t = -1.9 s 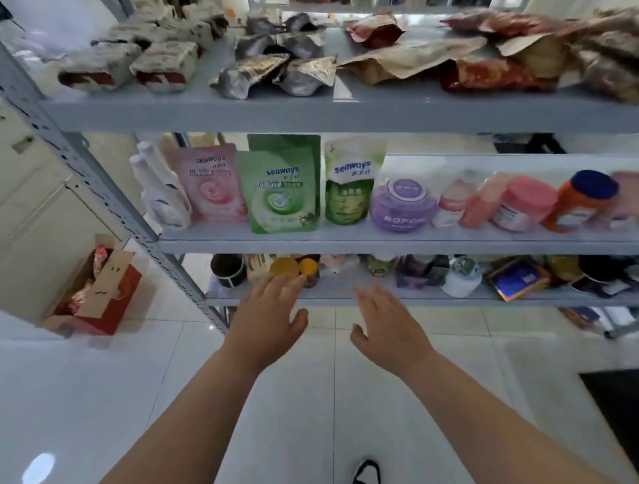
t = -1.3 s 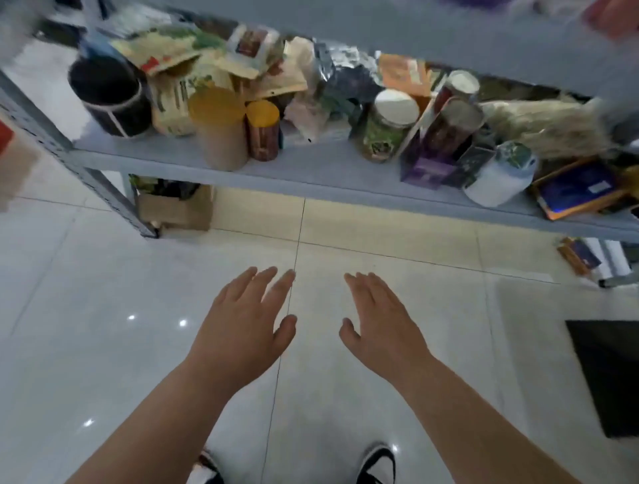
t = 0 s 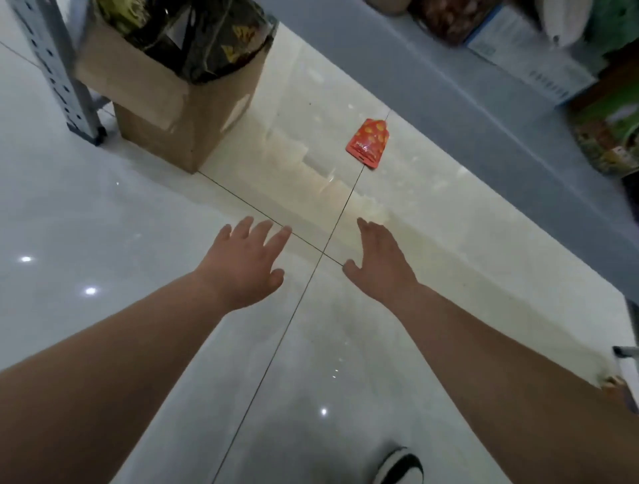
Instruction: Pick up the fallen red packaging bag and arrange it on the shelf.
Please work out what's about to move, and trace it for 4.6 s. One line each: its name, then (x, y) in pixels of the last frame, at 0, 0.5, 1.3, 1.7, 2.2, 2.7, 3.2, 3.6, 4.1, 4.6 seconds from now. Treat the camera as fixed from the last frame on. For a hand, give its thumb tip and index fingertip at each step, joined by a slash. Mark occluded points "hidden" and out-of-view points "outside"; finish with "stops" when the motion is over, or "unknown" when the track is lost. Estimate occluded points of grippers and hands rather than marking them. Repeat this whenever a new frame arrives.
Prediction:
red snack pouch: (368, 143) (368, 143) (358, 168) (300, 229) (291, 272) hidden hidden hidden hidden hidden
left hand: (283, 267)/(287, 220) (274, 303)/(266, 248) (272, 303)/(264, 248) (276, 302)/(266, 248) (243, 317)/(240, 277) unknown
right hand: (348, 259)/(366, 218) (339, 193)/(358, 168) (332, 188)/(342, 185) (293, 256)/(291, 229) (288, 285)/(299, 261) outside/(341, 311) unknown

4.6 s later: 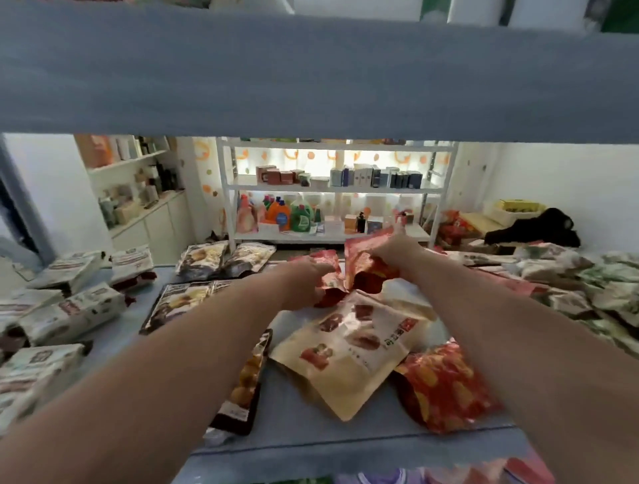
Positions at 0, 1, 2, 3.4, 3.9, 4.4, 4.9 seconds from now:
red snack pouch: (368, 258) (371, 274) stops
red snack pouch: (446, 384) (446, 384) (449, 375) (276, 336) (291, 347) (313, 349) (317, 346)
red snack pouch: (509, 283) (476, 285) (460, 278) (352, 338) (373, 351) (381, 350) (385, 355)
brown paper pouch with dark red cubes picture: (349, 347) (349, 347) (349, 347) (399, 395) (444, 398) (471, 410) (471, 410)
left hand: (322, 287)/(337, 264) (460, 343)/(461, 313) (470, 389)/(478, 346) (319, 373)/(326, 328) (347, 378)/(346, 332) (394, 394)/(359, 331) (353, 395)/(343, 333)
right hand: (366, 252)/(369, 244) (487, 281)/(484, 268) (478, 265)/(462, 252) (383, 340)/(393, 314) (415, 354)/(416, 331) (387, 353)/(379, 329) (382, 388)/(397, 345)

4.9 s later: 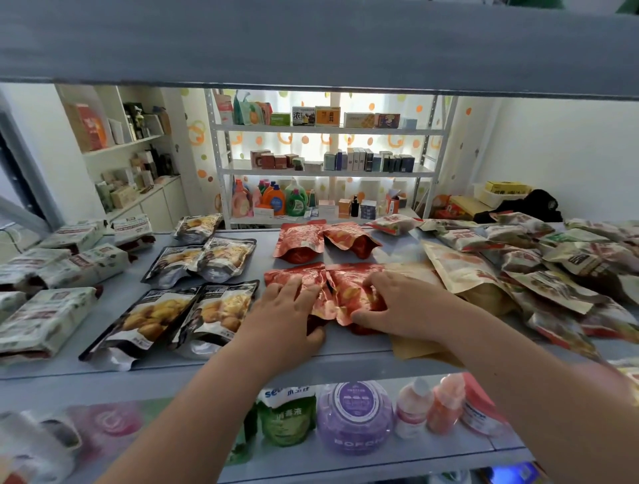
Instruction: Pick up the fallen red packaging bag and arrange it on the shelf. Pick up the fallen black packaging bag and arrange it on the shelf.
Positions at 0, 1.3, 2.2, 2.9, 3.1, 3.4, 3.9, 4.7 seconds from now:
black chestnut pouch: hidden hidden (267, 462) (267, 462) (269, 453) outside outside outside
left hand: (325, 323)/(319, 277) outside outside outside outside outside outside outside
right hand: (348, 315)/(366, 287) outside outside (264, 482)/(265, 457) (266, 474)/(272, 453) outside outside outside

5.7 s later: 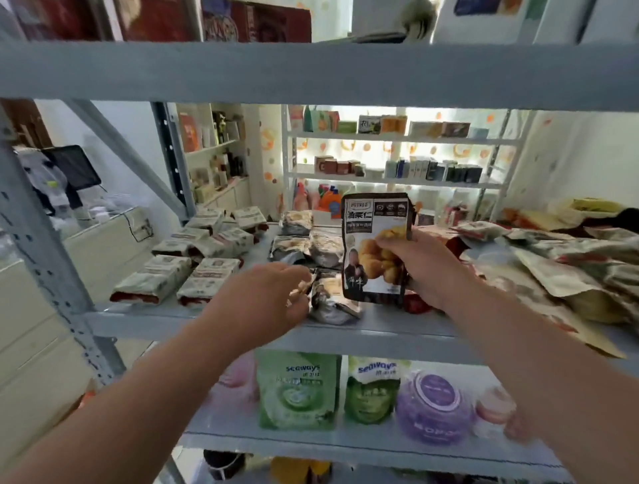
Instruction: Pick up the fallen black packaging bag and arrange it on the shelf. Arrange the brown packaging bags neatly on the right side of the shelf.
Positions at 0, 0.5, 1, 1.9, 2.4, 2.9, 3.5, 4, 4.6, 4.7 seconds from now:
black chestnut pouch: (376, 248) (369, 212) (346, 219) (332, 229) stops
brown paper pouch with dark red cubes picture: (549, 309) (549, 309) (549, 309) (549, 309) (549, 309) (549, 309) (549, 309) (507, 312) (520, 315) (514, 330)
brown paper pouch with orange fruit picture: (569, 284) (569, 284) (569, 284) (569, 284) (569, 284) (569, 284) (569, 284) (543, 284) (589, 291) (589, 291)
left hand: (307, 294)/(311, 276) (321, 241)/(327, 230) (320, 222)/(313, 228) (316, 234)/(326, 212) (321, 240)/(340, 221) (304, 291)/(305, 276) (435, 292)/(442, 266) (574, 372)/(586, 313) outside/(631, 290) (631, 291)/(609, 254)
right hand: (377, 239)/(366, 249) (368, 207)/(371, 208) (349, 210)/(346, 202) (319, 235)/(326, 222) (329, 253)/(339, 252) (315, 293)/(325, 273) (487, 272)/(486, 260) (603, 314)/(568, 276) (584, 252)/(568, 230) (568, 259)/(556, 236)

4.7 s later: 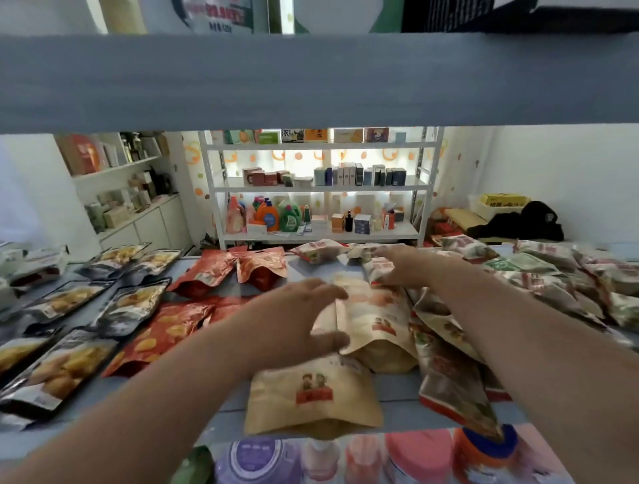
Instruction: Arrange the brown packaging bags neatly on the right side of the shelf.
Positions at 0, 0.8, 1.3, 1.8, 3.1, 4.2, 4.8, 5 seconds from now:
brown paper pouch with dark red cubes picture: (313, 379) (313, 379) (313, 379) (313, 379) (313, 345) (297, 353) (321, 278) (397, 233)
brown paper pouch with orange fruit picture: (377, 322) (377, 322) (377, 322) (377, 322) (388, 325) (390, 330) (429, 252) (517, 232)
small white snack packet with red edges: (319, 250) (330, 247) (339, 251) (356, 252) (335, 257) stops
small beige and brown snack packet: (361, 250) (354, 253) (406, 206) (527, 264) hidden hidden hidden hidden
left hand: (355, 338)/(357, 288) (331, 271)/(335, 249) (340, 272)/(340, 250) (366, 268)/(357, 249) (388, 429)/(392, 343) (333, 472)/(348, 368) (335, 322)/(341, 269) (413, 275)/(427, 231)
right hand: (373, 282)/(373, 255) (356, 271)/(365, 245) (403, 223)/(402, 212) (508, 287)/(510, 270) (424, 361)/(384, 309) (399, 356)/(374, 314) (462, 250)/(428, 230) (558, 235)/(520, 216)

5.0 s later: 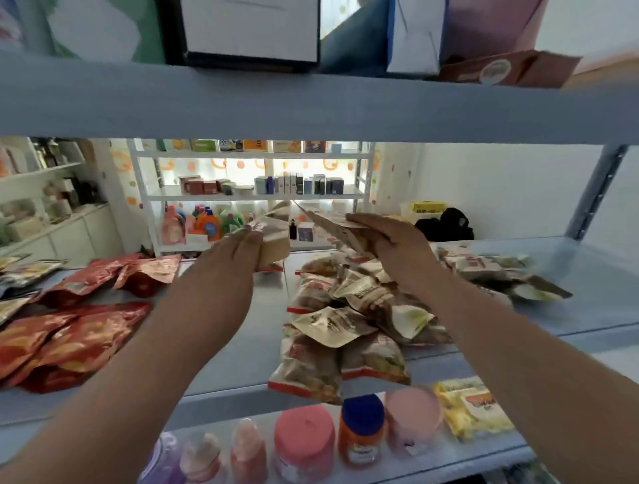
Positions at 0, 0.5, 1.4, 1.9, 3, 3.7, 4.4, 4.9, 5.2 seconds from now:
brown paper pouch with dark red cubes picture: (270, 234) (424, 220) (502, 257) (527, 248) (527, 248) (527, 248) (527, 248) hidden hidden
brown paper pouch with orange fruit picture: (337, 230) (525, 220) (596, 239) (626, 235) hidden hidden hidden hidden hidden
small white snack packet with red edges: (270, 266) (270, 266) (270, 266) (270, 266) (270, 266) (270, 266) (270, 266) (270, 266) (214, 250)
small white snack packet with red edges: (261, 265) (261, 265) (261, 265) (261, 265) (261, 265) (261, 265) (261, 265) (229, 281) (234, 293)
small white snack packet with red edges: (321, 264) (321, 264) (321, 264) (321, 264) (328, 260) (310, 265) (230, 319) (228, 312) (195, 334)
small white snack packet with red edges: (356, 247) (356, 247) (356, 247) (356, 247) (346, 244) (331, 220) (257, 298) (256, 313) (256, 313)
left hand: (235, 269)/(254, 230) (471, 226)/(482, 205) (581, 270)/(560, 251) (529, 235)/(511, 212) (328, 267)/(319, 248) (302, 260)/(302, 256) (216, 314)/(198, 307) (214, 324)/(214, 294) (209, 251)/(209, 246)
right hand: (378, 232)/(349, 216) (547, 232)/(530, 223) (600, 256)/(589, 257) (531, 237)/(521, 219) (355, 256)/(350, 241) (330, 237)/(345, 211) (274, 287)/(245, 292) (212, 279)/(211, 262) (221, 278)/(234, 273)

